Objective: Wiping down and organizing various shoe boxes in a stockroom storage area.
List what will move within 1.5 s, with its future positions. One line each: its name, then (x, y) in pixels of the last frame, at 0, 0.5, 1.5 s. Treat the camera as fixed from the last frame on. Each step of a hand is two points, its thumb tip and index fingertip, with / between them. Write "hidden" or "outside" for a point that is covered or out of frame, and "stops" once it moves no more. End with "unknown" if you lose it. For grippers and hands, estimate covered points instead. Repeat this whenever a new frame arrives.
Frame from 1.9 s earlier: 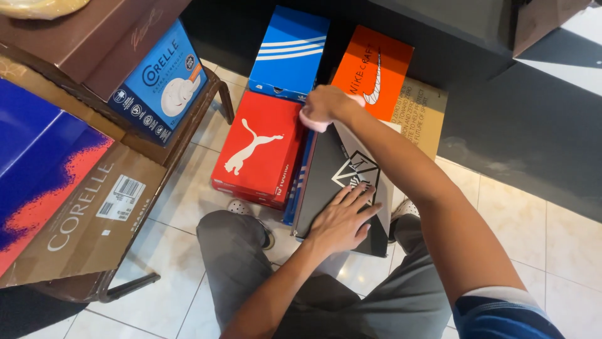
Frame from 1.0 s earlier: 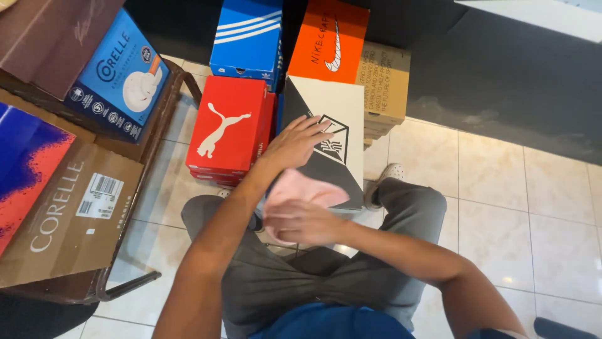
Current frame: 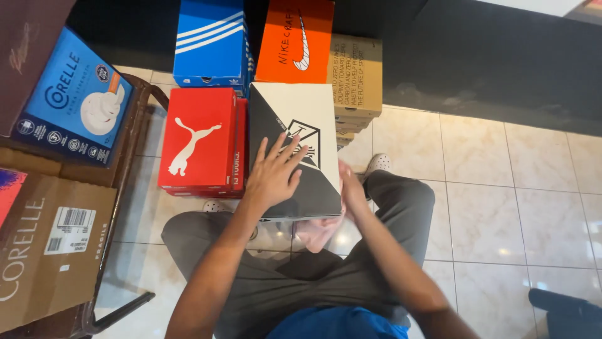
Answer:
pink cloth: (321, 229) (337, 71) (294, 91)
left hand: (299, 172)/(307, 148) (292, 175)/(303, 155) (257, 190)/(261, 182)
right hand: (340, 165)/(335, 157) (356, 49)/(345, 36) (288, 110)/(295, 89)

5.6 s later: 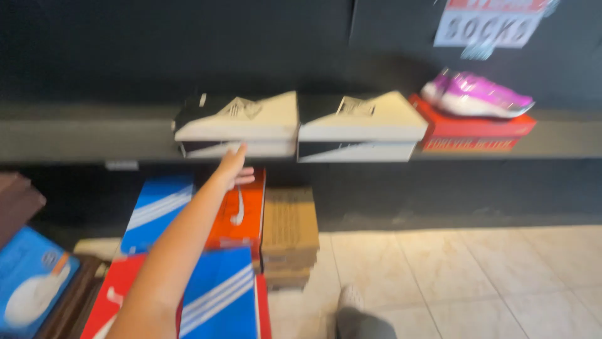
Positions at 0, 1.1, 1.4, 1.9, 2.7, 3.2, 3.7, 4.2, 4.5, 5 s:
pink cloth: hidden (210, 291) (240, 254) (272, 321) (233, 287) (234, 336) (265, 284) (269, 289) (266, 284) outside
blue Adidas shoe box: (220, 297) (220, 297) (219, 288) (225, 293) (226, 294) (233, 295) (227, 294) stops
left hand: (246, 140)/(233, 147) outside/(205, 336) outside/(207, 337) outside/(206, 336) outside outside/(212, 337) (243, 334)/(240, 311) (251, 316)/(251, 294) (250, 317)/(251, 296) (241, 311)/(239, 293)

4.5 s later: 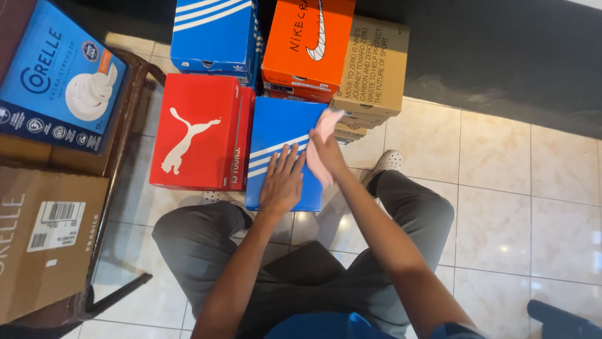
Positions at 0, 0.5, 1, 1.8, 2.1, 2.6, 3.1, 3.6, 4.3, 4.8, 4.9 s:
pink cloth: (323, 146) (319, 199) (317, 134) (300, 91) (269, 172) (314, 152) (304, 175) (318, 125) (335, 142) (361, 179) (358, 174)
blue Adidas shoe box: (287, 153) (295, 154) (291, 148) (294, 152) (299, 147) (288, 152) (294, 147) (298, 161) (309, 191) (309, 187) (306, 191)
left hand: (301, 174)/(305, 153) (296, 170)/(297, 151) (304, 196)/(305, 176) (314, 206)/(317, 185) (313, 206)/(317, 187) (314, 210)/(317, 194) (261, 202)/(254, 203) (274, 200)/(257, 206) (275, 203)/(256, 201) (268, 205)/(256, 204) (265, 215)/(259, 213)
right hand: (305, 130)/(317, 134) (292, 175)/(280, 152) (313, 111)/(320, 110) (270, 115)/(270, 116) (255, 201)/(257, 203) (319, 132)/(315, 127) (277, 202)/(260, 177) (316, 128)/(324, 106) (331, 145)/(341, 137) (348, 171)/(350, 161) (348, 168)/(348, 156)

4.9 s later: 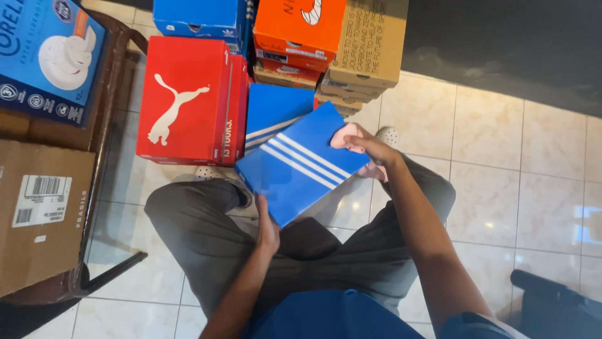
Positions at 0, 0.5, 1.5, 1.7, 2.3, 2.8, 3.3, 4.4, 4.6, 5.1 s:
pink cloth: (356, 144) (368, 172) (364, 202) (361, 192) (314, 128) (335, 196) (318, 109) (303, 117) (296, 98) (269, 141)
blue Adidas shoe box: (302, 163) (312, 174) (307, 163) (300, 156) (297, 160) (295, 151) (295, 156) (295, 158) (295, 155) (293, 152)
left hand: (260, 187)/(254, 186) (255, 207)/(259, 198) (307, 186)/(279, 182) (293, 179)/(271, 173) (284, 173)/(267, 171) (276, 177)/(261, 169) (275, 183)/(263, 174) (250, 182)/(258, 181) (248, 187)/(262, 180) (250, 185)/(256, 178)
right hand: (345, 137)/(345, 126) (364, 165)/(365, 150) (369, 194)/(376, 185) (363, 180)/(362, 176) (307, 121)/(317, 120) (329, 182)/(337, 177) (318, 102)/(322, 108) (274, 107)/(270, 90) (302, 87)/(304, 73) (261, 171)/(249, 144)

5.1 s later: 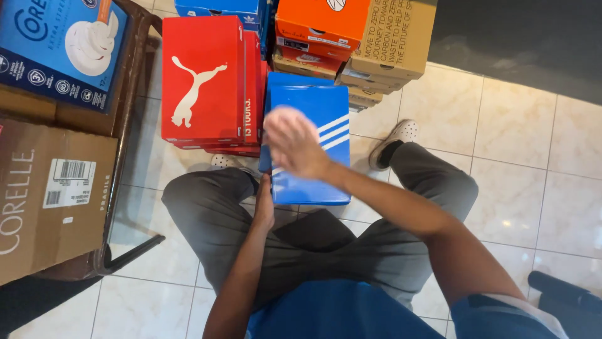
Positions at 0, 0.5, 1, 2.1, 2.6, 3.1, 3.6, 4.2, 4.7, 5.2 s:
pink cloth: (287, 132) (308, 103) (335, 102) (279, 117) (286, 149) (330, 160) (291, 96) (322, 99) (343, 178) (345, 87)
left hand: (265, 176)/(270, 169) (279, 181)/(273, 169) (274, 180)/(271, 170) (274, 181)/(271, 172) (260, 178)/(270, 175) (280, 181)/(274, 168) stops
right hand: (277, 161)/(266, 135) (292, 123)/(285, 100) (328, 105)/(337, 80) (267, 141)/(266, 115) (273, 180)/(266, 149) (316, 179)/(312, 153) (272, 122)/(269, 94) (297, 120)/(300, 90) (333, 174)/(351, 157) (337, 84)/(345, 79)

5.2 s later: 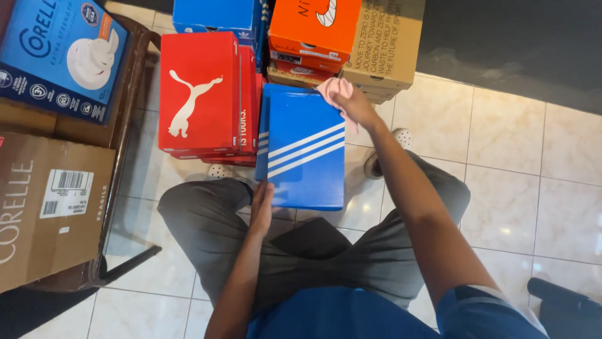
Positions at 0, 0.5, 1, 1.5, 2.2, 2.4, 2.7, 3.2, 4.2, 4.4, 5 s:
pink cloth: (337, 96) (365, 132) (355, 121) (377, 142) (342, 212) (329, 219) (362, 198) (350, 148) (299, 157) (289, 119) (345, 181)
blue Adidas shoe box: (306, 150) (312, 161) (296, 154) (320, 170) (321, 154) (313, 153) (309, 155) (309, 152) stops
left hand: (273, 184)/(271, 176) (264, 171)/(260, 167) (281, 186)/(261, 187) (293, 189)/(267, 181) (288, 132)/(279, 108) (297, 160)/(262, 139) (294, 155)/(266, 138) (286, 147)/(271, 131) (268, 147)/(267, 129) (274, 169)/(269, 147) (285, 177)/(286, 156)
right hand: (329, 94)/(337, 89) (359, 129)/(364, 126) (346, 108)/(342, 112) (350, 124)/(359, 126) (349, 183)/(344, 185) (340, 194)/(335, 195) (368, 173)/(379, 171) (332, 127)/(342, 125) (286, 169)/(278, 148) (280, 142)/(266, 121) (360, 159)/(344, 162)

